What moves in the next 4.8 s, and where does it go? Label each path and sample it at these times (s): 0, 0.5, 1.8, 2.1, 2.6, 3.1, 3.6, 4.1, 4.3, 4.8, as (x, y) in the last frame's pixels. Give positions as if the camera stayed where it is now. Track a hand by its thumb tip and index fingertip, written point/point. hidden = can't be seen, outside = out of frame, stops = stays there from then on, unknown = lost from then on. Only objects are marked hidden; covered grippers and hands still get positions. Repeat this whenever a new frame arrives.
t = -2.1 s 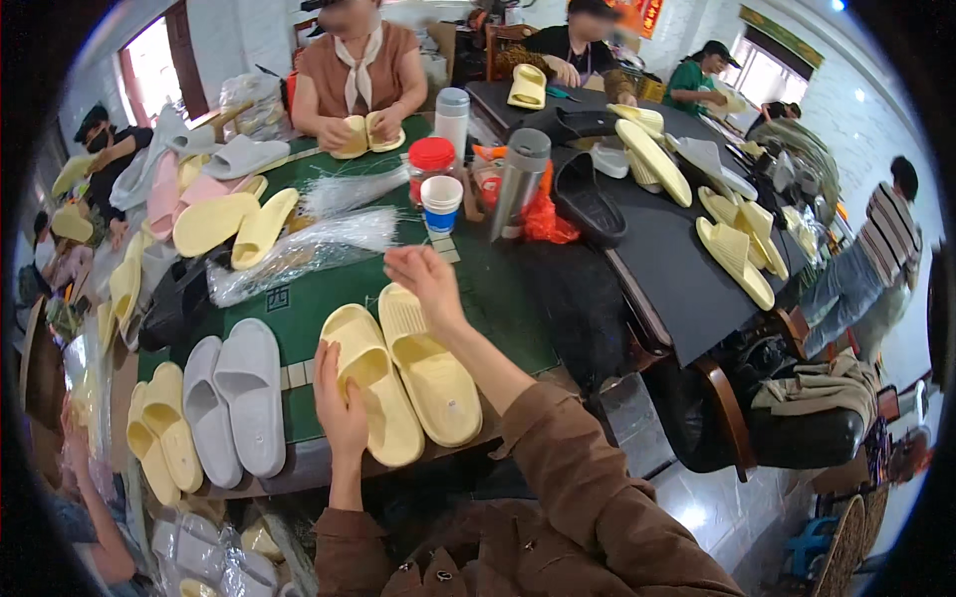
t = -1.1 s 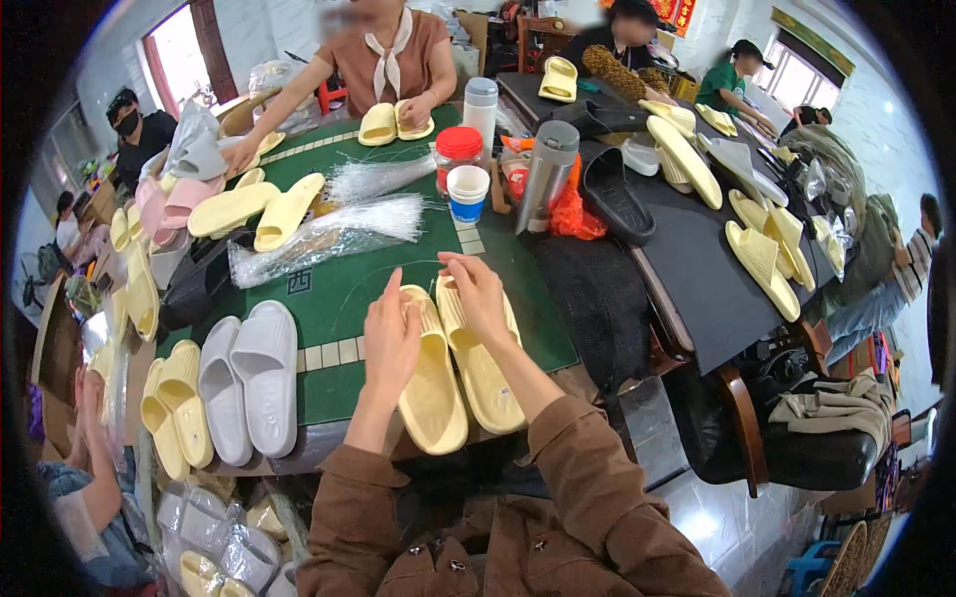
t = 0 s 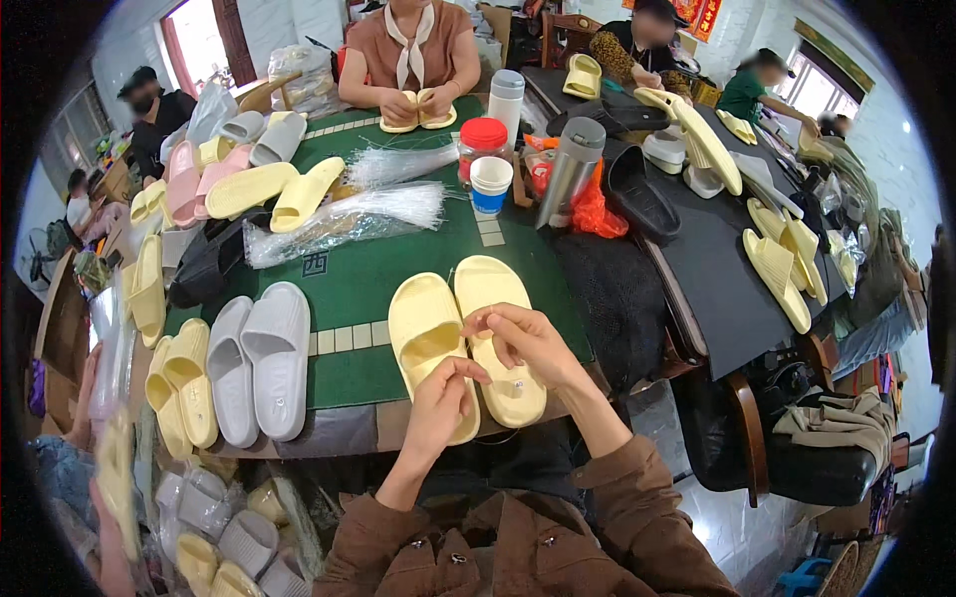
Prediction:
thin clear plastic tie: (466, 352) (474, 448) (446, 275) (448, 272) (439, 268) (446, 263) (429, 269) (453, 256) (443, 259) (445, 251)
left hand: (461, 377)/(483, 375) (452, 405)/(462, 384) (498, 358)/(460, 334) (486, 340)/(457, 331) (484, 340)/(460, 342) (488, 337)/(460, 338) (485, 334)/(463, 344) (476, 353)/(453, 335) (437, 298)/(430, 282) (447, 253)/(447, 255)
right hand: (491, 317)/(469, 327) (500, 351)/(483, 334) (466, 306)/(470, 325) (470, 306)/(474, 325) (493, 301)/(490, 296) (459, 252)/(464, 252) (432, 255)/(432, 254) (461, 238)/(454, 238) (454, 239)/(446, 237) (456, 248)/(450, 240)

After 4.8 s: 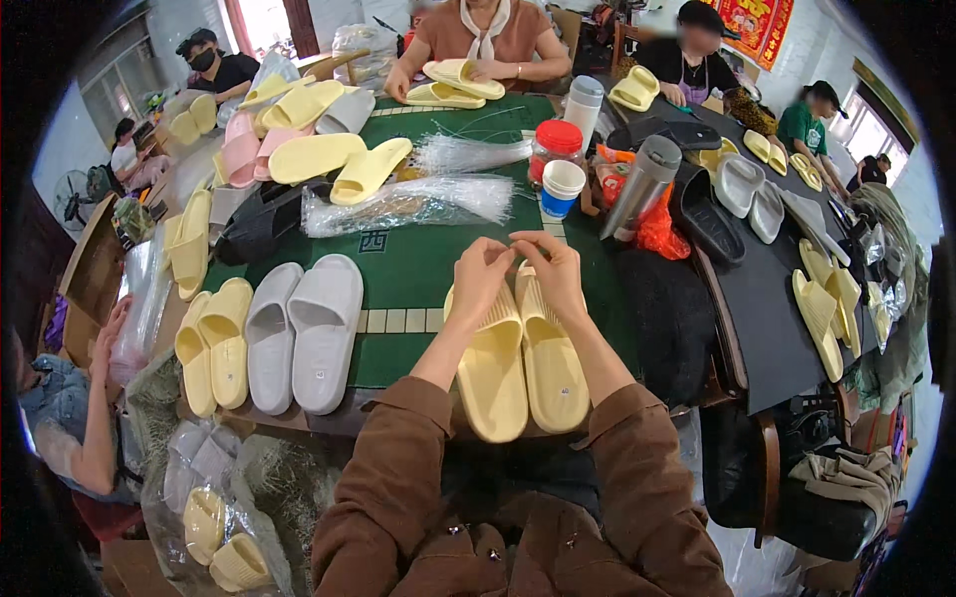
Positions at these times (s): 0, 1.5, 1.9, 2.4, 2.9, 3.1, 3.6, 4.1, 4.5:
yellow slipper: (487, 361) (487, 361) (487, 361) (487, 361) (487, 361) (487, 361) (487, 361) (487, 361) (495, 338)
yellow slipper: (551, 351) (551, 351) (551, 351) (551, 351) (551, 351) (551, 351) (551, 351) (551, 351) (565, 336)
yellow slipper: (819, 322) (819, 322) (819, 322) (819, 322) (824, 330) (811, 316) (774, 337) (785, 331) (798, 332)
yellow slipper: (822, 284) (822, 284) (822, 284) (822, 284) (822, 284) (822, 284) (822, 284) (822, 284) (806, 298)
thin clear plastic tie: (511, 248) (505, 251) (505, 248) (612, 280) (770, 369) (752, 384) hidden hidden hidden
left hand: (513, 250)/(512, 252) (502, 260)/(498, 251) (493, 264)/(494, 246) (491, 266)/(496, 250) (497, 266)/(505, 258) (490, 267)/(499, 259) (494, 268)/(503, 260) (504, 254)/(518, 241) (566, 377)/(553, 334)
right hand: (523, 246)/(517, 238) (515, 249)/(510, 246) (537, 229)/(530, 231) (689, 256)/(682, 254) (827, 334)/(829, 334) (809, 320)/(816, 323) (780, 364)/(789, 365) (814, 346)/(807, 340) (811, 323)/(818, 303)

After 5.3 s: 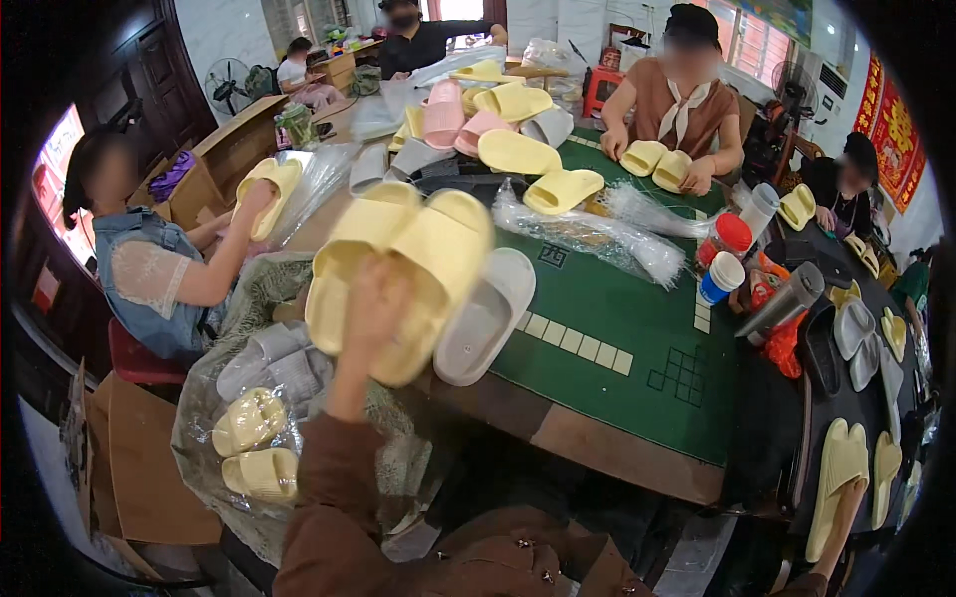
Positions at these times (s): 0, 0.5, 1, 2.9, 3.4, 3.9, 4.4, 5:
yellow slipper: (356, 266) (328, 250) stops
yellow slipper: (433, 284) (384, 256) stops
yellow slipper: (831, 485) (834, 492) (657, 409) (611, 375) (611, 375) (611, 375) (610, 382) (606, 385)
yellow slipper: (853, 470) (860, 479) (708, 372) (671, 384) stops
left hand: (405, 282)/(398, 264) (355, 262)/(350, 232) (394, 198)/(364, 148) unknown
right hand: (847, 484)/(848, 480) (851, 500)/(849, 498) (692, 389)/(701, 391) (543, 516)/(521, 508) (546, 515)/(531, 495) (553, 504)/(536, 485) (739, 433)/(746, 415) (816, 328)/(815, 318)

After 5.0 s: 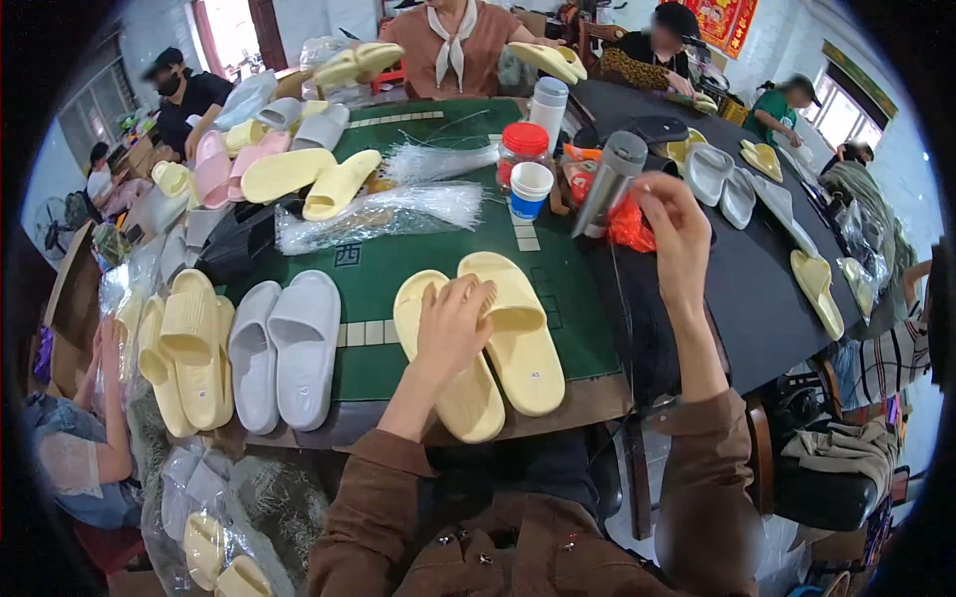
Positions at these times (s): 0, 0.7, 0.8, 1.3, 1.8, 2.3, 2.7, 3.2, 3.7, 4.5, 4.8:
thin clear plastic tie: hidden hidden hidden hidden (470, 226) (469, 220) (451, 272) (467, 339) (479, 361) (488, 341) (475, 341)
left hand: (483, 319)/(486, 287) (480, 332)/(475, 300) (481, 339)/(479, 303) (488, 342)/(489, 300) (490, 347)/(488, 303) (488, 332)/(485, 299) (420, 251)/(433, 240) (435, 339)/(451, 349) (473, 382)/(485, 372) (455, 355)/(447, 334) (491, 361)/(446, 319)
right hand: (642, 196)/(635, 186) (495, 257)/(491, 249) (496, 244)/(491, 245) (506, 218)/(502, 215) (479, 222)/(475, 219) (478, 222)/(477, 220) (464, 288)/(454, 288) (512, 316)/(501, 326) (489, 348)/(480, 357) (523, 331)/(517, 326) (503, 336)/(498, 317)

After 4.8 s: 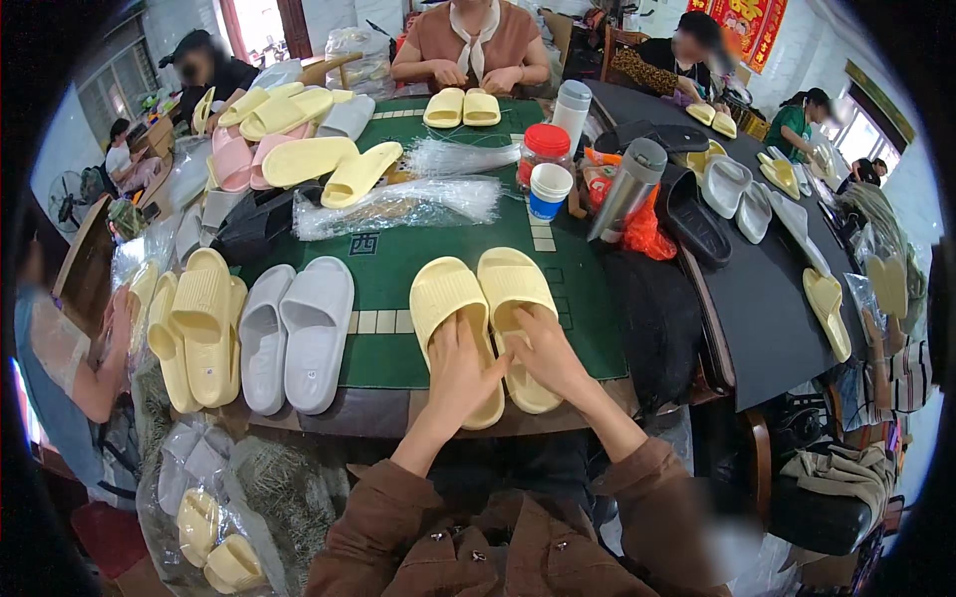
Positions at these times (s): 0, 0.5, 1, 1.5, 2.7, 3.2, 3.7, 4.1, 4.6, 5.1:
yellow slipper: (456, 337) (456, 338) (455, 338) (461, 337) (457, 342) (465, 356) stops
yellow slipper: (521, 327) (521, 327) (529, 350) stops
thin clear plastic tie: (490, 336) (471, 262) (470, 261) (479, 255) (471, 258) (487, 242) (495, 255) stops
left hand: (504, 356)/(463, 312) (510, 335)/(481, 313) (504, 325)/(477, 310) (508, 323)/(481, 312) (509, 337)/(486, 325) (488, 250)/(485, 242) (488, 257)/(489, 256) (490, 259)/(490, 260) (492, 260)/(492, 258) (484, 260)/(486, 246)
right hand: (518, 333)/(515, 314) (504, 311)/(502, 320) (514, 339)/(510, 323) (489, 248)/(492, 245) (484, 246)/(478, 249) (498, 237)/(492, 234) (507, 246)/(504, 239) (509, 245)/(501, 242) (502, 256)/(493, 247) (521, 241)/(511, 235)

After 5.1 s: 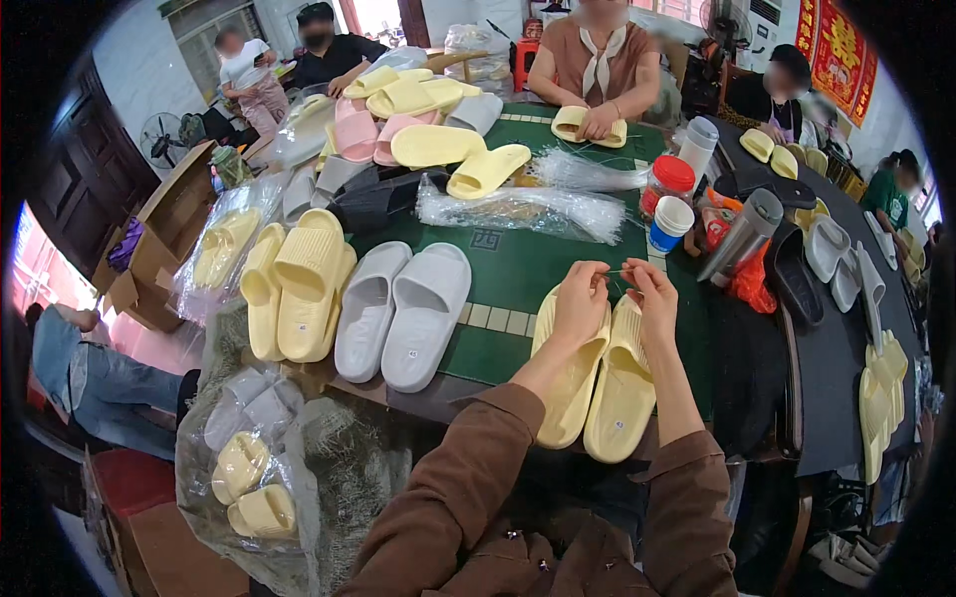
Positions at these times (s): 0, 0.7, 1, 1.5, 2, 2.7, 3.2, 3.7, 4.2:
yellow slipper: (568, 369) (568, 369) (568, 369) (568, 369) (568, 369) (570, 358) (572, 350) (573, 350) (514, 319)
yellow slipper: (624, 379) (624, 379) (624, 379) (624, 379) (624, 379) (628, 376) (634, 369) (637, 370) (593, 343)
yellow slipper: (872, 425) (872, 425) (878, 430) (858, 404) (831, 406) (835, 400) (830, 403) (825, 406) (819, 409)
yellow slipper: (883, 391) (883, 391) (883, 391) (883, 391) (883, 391) (853, 378) (851, 385) (849, 392) (846, 399)
thin clear plastic tie: (614, 273) (735, 321) hidden hidden hidden hidden hidden hidden hidden
left hand: (600, 279)/(604, 267) (586, 282)/(593, 259) (577, 278)/(587, 263) (585, 280)/(594, 274) (587, 280)/(595, 275) (607, 353)/(615, 328) (631, 388)/(623, 344) (626, 387)/(618, 345) (561, 356)/(564, 323)
right hand: (637, 268)/(628, 261) (806, 309)/(797, 301) (880, 393)/(877, 386) (862, 403)/(861, 406) (832, 404)/(831, 406) (861, 400)/(861, 389) unknown

